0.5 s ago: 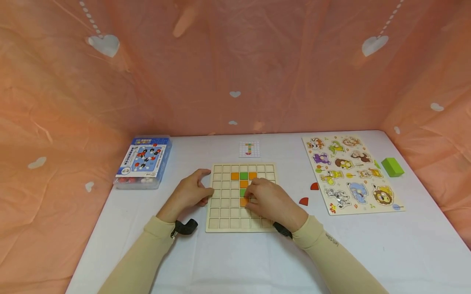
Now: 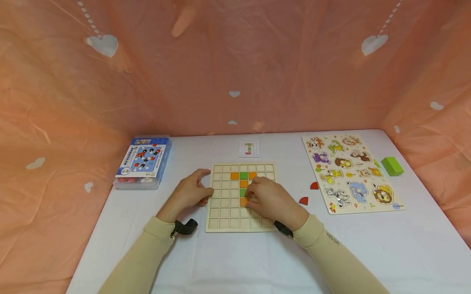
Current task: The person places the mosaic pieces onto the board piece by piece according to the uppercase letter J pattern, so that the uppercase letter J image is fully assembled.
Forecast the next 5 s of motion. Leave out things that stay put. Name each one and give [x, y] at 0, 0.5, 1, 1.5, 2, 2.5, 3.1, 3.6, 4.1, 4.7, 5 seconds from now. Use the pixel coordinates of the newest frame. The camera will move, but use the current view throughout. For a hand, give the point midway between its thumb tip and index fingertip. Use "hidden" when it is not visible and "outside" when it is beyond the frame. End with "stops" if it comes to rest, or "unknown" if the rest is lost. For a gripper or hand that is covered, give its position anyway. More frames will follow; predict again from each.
red quarter-circle tile: [304, 201] [304, 201] [304, 201] [302, 206] [298, 206] [296, 202] [265, 201] [246, 208] [245, 211] stops
right hand: [244, 203] [262, 192] [299, 191] [302, 202] [295, 206] [291, 204] [261, 204] [241, 213] stops

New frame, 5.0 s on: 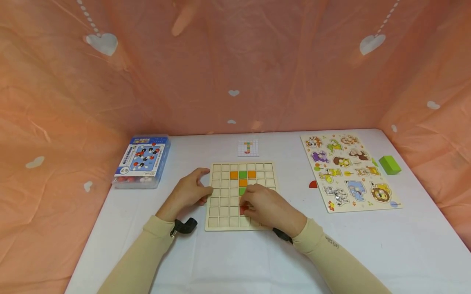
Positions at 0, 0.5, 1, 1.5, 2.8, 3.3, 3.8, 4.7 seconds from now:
red quarter-circle tile: [313, 185] [313, 185] [314, 185] [314, 185] [312, 184] [305, 184] [304, 183] [241, 202]
right hand: [241, 211] [252, 203] [297, 193] [310, 191] [308, 187] [302, 187] [301, 187] [239, 206]

